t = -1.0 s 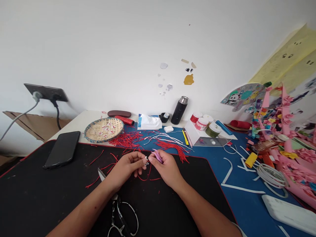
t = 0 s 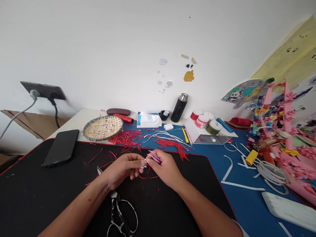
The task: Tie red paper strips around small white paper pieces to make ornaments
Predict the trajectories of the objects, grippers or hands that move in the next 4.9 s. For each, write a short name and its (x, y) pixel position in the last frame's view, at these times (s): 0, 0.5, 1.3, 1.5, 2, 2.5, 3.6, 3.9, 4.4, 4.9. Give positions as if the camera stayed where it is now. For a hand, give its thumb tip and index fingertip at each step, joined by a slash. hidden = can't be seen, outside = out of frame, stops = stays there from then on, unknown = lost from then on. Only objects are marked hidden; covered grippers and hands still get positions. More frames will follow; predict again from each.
left hand: (148, 162)/(145, 166) (148, 164)/(145, 168) (149, 159)/(145, 159) (149, 157)/(144, 158) (147, 157)/(146, 159) (144, 160)/(147, 163) (142, 162)/(146, 163) (143, 161)/(145, 161) (142, 162)/(144, 163) (150, 160)/(147, 159)
right hand: (147, 160)/(148, 161) (147, 162)/(148, 163) (147, 157)/(148, 159) (146, 158)/(149, 161) (145, 161)/(155, 166) (144, 163)/(153, 168) (143, 167)/(153, 169) (145, 162)/(151, 166) (145, 162)/(150, 165) (145, 160)/(153, 165)

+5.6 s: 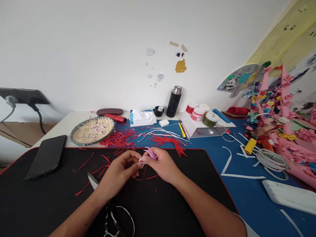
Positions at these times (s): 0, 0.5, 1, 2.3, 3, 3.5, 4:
small white paper ornament with red tie: (142, 161) (142, 163) (138, 164) (138, 163) (138, 163) (138, 159) (135, 156)
pink tweezers: (152, 153) (150, 155) (148, 158) (149, 158) (150, 159) (151, 153) (157, 147)
left hand: (145, 162)/(142, 161) (145, 162)/(142, 161) (140, 166)/(139, 162) (141, 163)/(139, 158) (140, 162)/(138, 158) (141, 159)/(137, 155) (139, 157)/(134, 153)
right hand: (142, 157)/(144, 160) (142, 158)/(144, 161) (141, 160)/(142, 163) (142, 157)/(141, 161) (142, 158)/(141, 162) (143, 154)/(143, 159) (149, 146)/(149, 152)

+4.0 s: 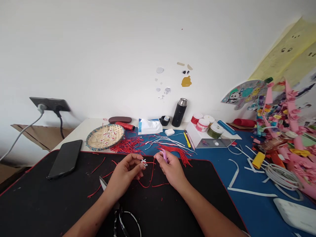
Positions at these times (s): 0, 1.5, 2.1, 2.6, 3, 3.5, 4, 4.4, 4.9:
small white paper ornament with red tie: (144, 163) (148, 170) (147, 167) (145, 169) (144, 171) (145, 169) (146, 170) (142, 165) (143, 170)
pink tweezers: (164, 155) (157, 162) (156, 163) (156, 163) (155, 165) (156, 164) (157, 163) (159, 161) (156, 164)
left hand: (148, 163)/(143, 160) (152, 169)/(148, 167) (149, 167)/(147, 163) (145, 165)/(146, 161) (143, 166)/(145, 164) (143, 163)/(145, 162) (150, 174)/(153, 166) (148, 168)/(150, 164) (152, 172)/(152, 163)
right hand: (157, 154)/(157, 160) (148, 164)/(152, 169) (148, 165)/(156, 171) (147, 166)/(152, 172) (145, 168)/(149, 175) (147, 166)/(149, 173) (147, 165)/(148, 172) (150, 161)/(150, 167) (147, 166)/(149, 171)

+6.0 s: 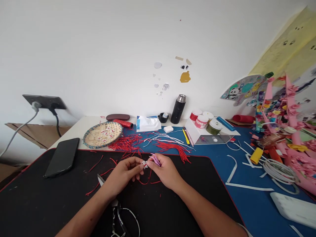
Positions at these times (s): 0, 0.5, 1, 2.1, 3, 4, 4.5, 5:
small white paper ornament with red tie: (145, 165) (144, 166) (131, 152) (124, 149) (121, 145) (121, 145) (123, 147) (123, 147)
pink tweezers: (156, 160) (155, 161) (155, 156) (161, 154) stops
scissors with black and white handles: (116, 208) (116, 208) (116, 208) (118, 206) (136, 214) (142, 169) stops
left hand: (147, 164)/(146, 167) (148, 164)/(145, 171) (133, 150)/(131, 158) (126, 146)/(126, 153) (121, 145)/(121, 150) (122, 143)/(119, 153) (123, 144)/(119, 155) (124, 144)/(122, 155)
right hand: (148, 162)/(150, 165) (147, 163)/(150, 167) (147, 154)/(146, 159) outside/(115, 226) outside/(132, 215) (138, 186)/(138, 168) (139, 189)/(137, 170) (139, 189)/(137, 170)

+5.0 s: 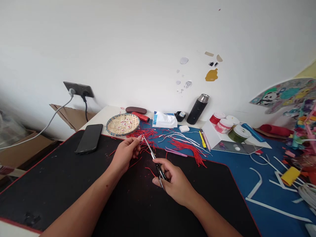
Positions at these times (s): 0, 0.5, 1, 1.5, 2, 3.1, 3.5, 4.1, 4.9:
right hand: (153, 181)/(152, 163) (153, 182)/(151, 163) (151, 183)/(150, 164) (152, 183)/(150, 164) (154, 184)/(150, 165) (154, 185)/(151, 167) (154, 183)/(150, 166) (153, 183)/(149, 167) (152, 182)/(149, 170)

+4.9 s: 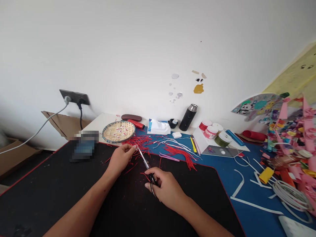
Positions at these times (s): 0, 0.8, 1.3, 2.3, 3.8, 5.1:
small white paper ornament with red tie: (136, 147) (151, 154) (152, 161) (153, 160) (138, 146) (133, 143)
scissors with black and white handles: (149, 171) (159, 158) (160, 160) (160, 161) (155, 163) (147, 167)
left hand: (139, 145)/(134, 153) (153, 155)/(149, 161) (159, 164)/(154, 170) (158, 162)/(155, 162) (139, 145)/(137, 147) (135, 143)/(132, 145)
right hand: (147, 186)/(144, 175) (153, 160)/(153, 159) (154, 159)/(153, 161) (153, 161)/(153, 161) (149, 167)/(147, 162) (142, 183)/(141, 168)

